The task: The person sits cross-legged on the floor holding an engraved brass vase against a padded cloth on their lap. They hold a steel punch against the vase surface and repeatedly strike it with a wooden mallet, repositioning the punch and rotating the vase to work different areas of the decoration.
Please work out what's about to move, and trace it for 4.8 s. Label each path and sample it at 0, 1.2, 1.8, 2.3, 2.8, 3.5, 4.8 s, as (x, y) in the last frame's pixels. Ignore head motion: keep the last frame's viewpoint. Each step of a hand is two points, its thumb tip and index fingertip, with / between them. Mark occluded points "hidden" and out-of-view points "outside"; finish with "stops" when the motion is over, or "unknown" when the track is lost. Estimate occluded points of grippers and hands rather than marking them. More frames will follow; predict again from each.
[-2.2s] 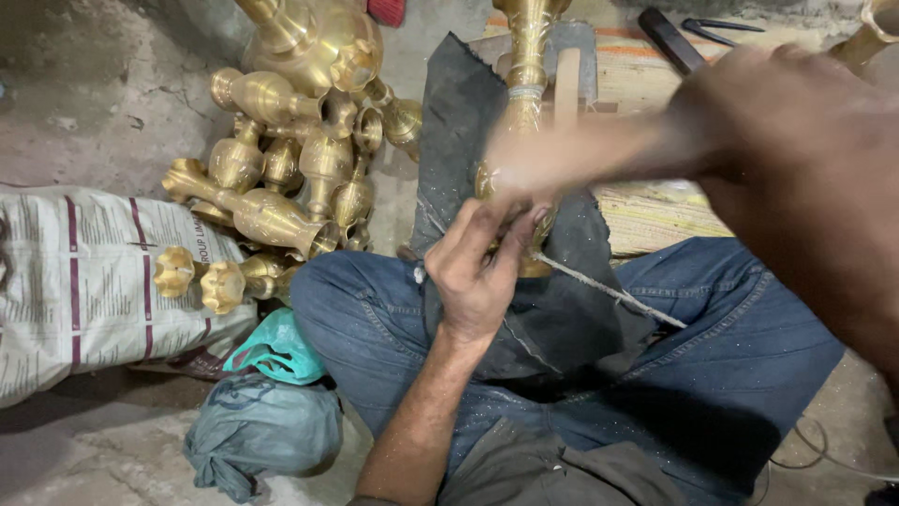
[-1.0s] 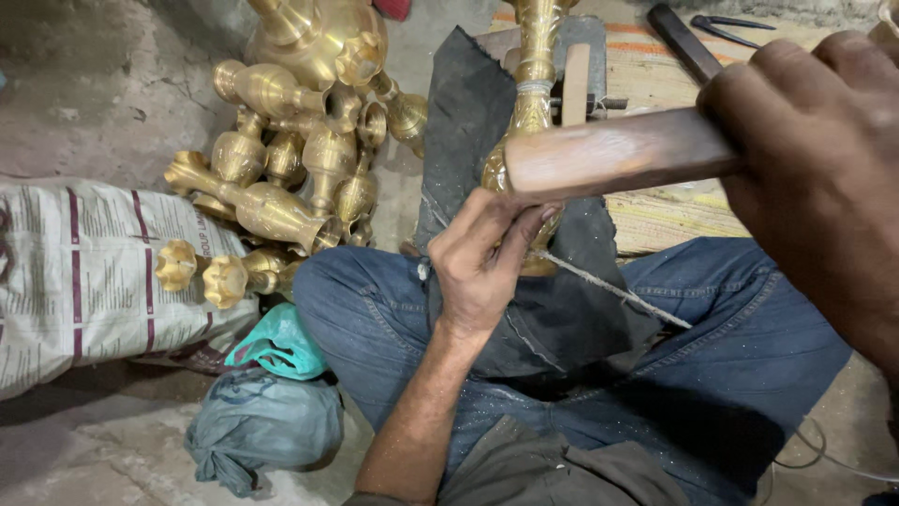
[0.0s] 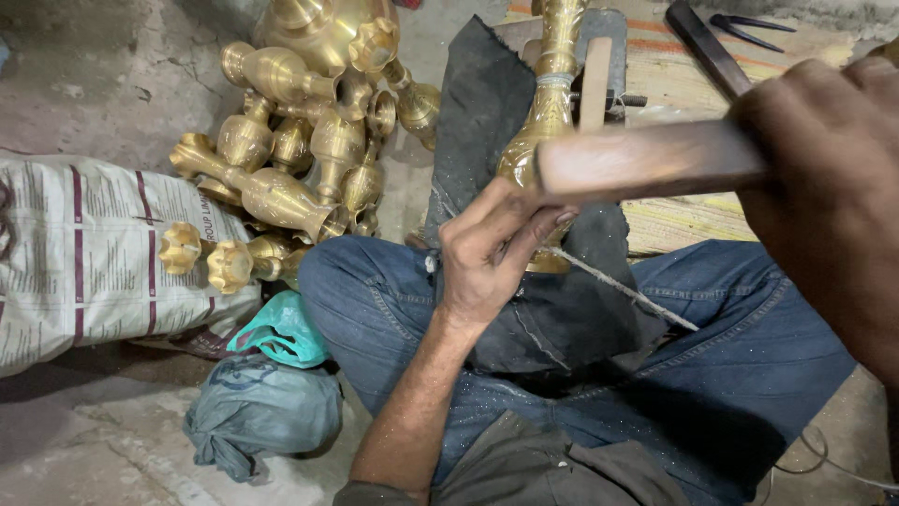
wooden mallet: (660, 160) (669, 127) (629, 170) (686, 153) (618, 178) (617, 175) (590, 151)
steel punch: hidden (541, 197) (539, 201) (537, 204) hidden hidden (424, 147)
engraved brass vase: (544, 134) (544, 134) (544, 134) (544, 134) (544, 134) (544, 134) (526, 186)
left hand: (559, 215)/(563, 194) (551, 220)/(536, 190) (547, 219)/(541, 199) (551, 221)/(535, 185) (549, 220)/(542, 195) (546, 225)/(542, 200) (435, 146)/(417, 119)
right hand: (724, 161)/(745, 131) (673, 157)/(690, 104) (712, 165)/(719, 129) (686, 175)/(726, 136) (703, 167)/(710, 129) (698, 169)/(714, 125) (570, 215)/(579, 143)

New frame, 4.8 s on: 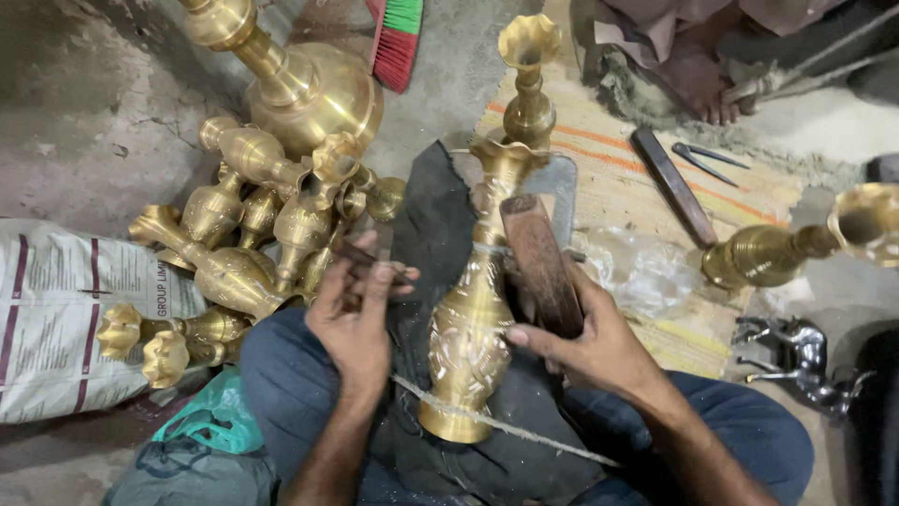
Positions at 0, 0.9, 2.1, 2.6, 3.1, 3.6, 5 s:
wooden mallet: (544, 270) (588, 291) (551, 259) (542, 252) (518, 252) (606, 337) (634, 350)
steel punch: (374, 261) (412, 309) (408, 314) (484, 335) (449, 307) (506, 330) (505, 356)
engraved brass vase: (476, 302) (531, 305) (497, 279) (492, 278) (485, 289) (493, 285) (493, 285)
left hand: (384, 263)/(371, 233) (428, 316)/(420, 289) (418, 326)/(412, 290) (492, 359)/(483, 327) (464, 330)/(459, 287) (496, 367)/(503, 327) (503, 376)/(518, 338)
right hand: (516, 338)/(537, 256) (547, 360)/(568, 299) (498, 314)/(529, 263) (498, 313)/(537, 254) (480, 315)/(551, 258) (622, 374)/(638, 322) (685, 379)/(698, 369)

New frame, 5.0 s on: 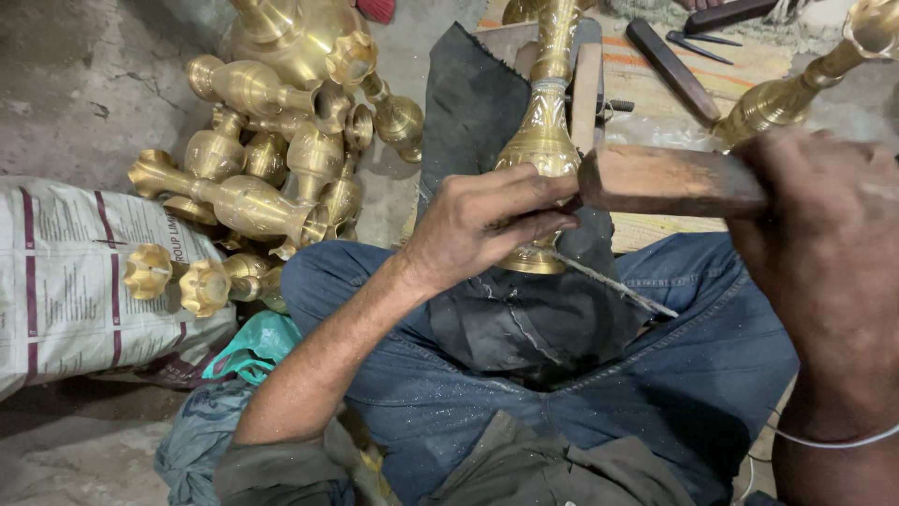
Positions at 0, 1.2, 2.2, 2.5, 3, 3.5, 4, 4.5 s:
wooden mallet: (684, 183) (812, 133) (722, 166) (822, 167) (782, 163) (738, 175) (810, 160) (704, 180)
steel punch: (565, 205) (584, 193) (591, 192) (592, 194) (595, 194) (598, 195) (602, 195) (592, 197)
left hand: (563, 229)/(578, 181) (560, 229)/(577, 183) (566, 224)/(590, 178) (567, 229)/(592, 179) (571, 228)/(598, 177) stops
right hand: (735, 198)/(753, 174) (709, 188)/(752, 159) (740, 182)/(757, 172) (739, 178)/(770, 161) (777, 194)/(788, 179) (752, 188)/(770, 182) (744, 191)/(769, 187) (745, 201)/(765, 200)

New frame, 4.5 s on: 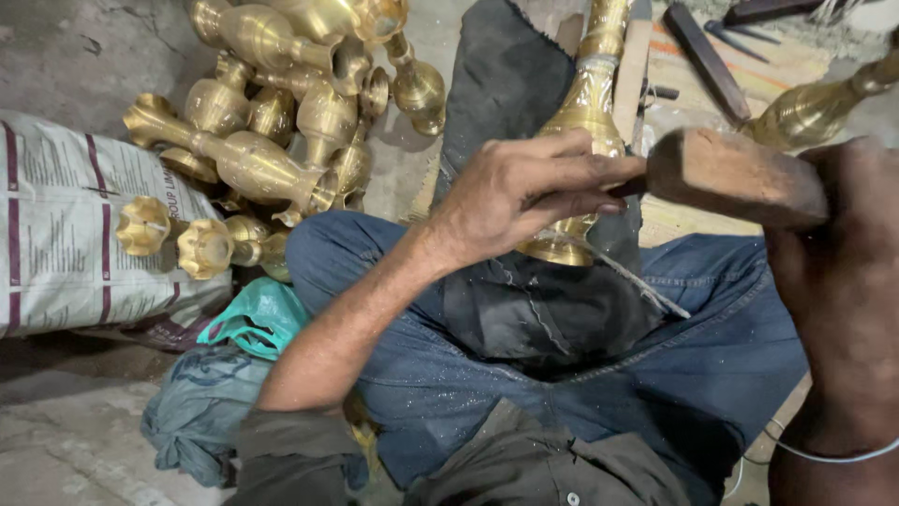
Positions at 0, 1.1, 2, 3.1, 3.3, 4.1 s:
wooden mallet: (740, 180) (708, 131) (713, 147) (671, 138) (663, 109) (628, 110)
steel punch: (628, 187) hidden hidden hidden (524, 181) (494, 155)
engraved brass vase: (584, 118) (584, 118) (584, 118) (584, 118) (584, 118) (574, 136)
left hand: (605, 216)/(638, 170) (577, 210)/(583, 171) (577, 212)/(589, 174) (547, 212)/(564, 180) (511, 185)/(508, 182) (502, 167)/(506, 148)
right hand: (781, 206)/(803, 206) (760, 129)/(776, 110) (776, 155)/(794, 128) (734, 166)/(759, 120) (677, 144)/(707, 91) (582, 190)/(625, 87)

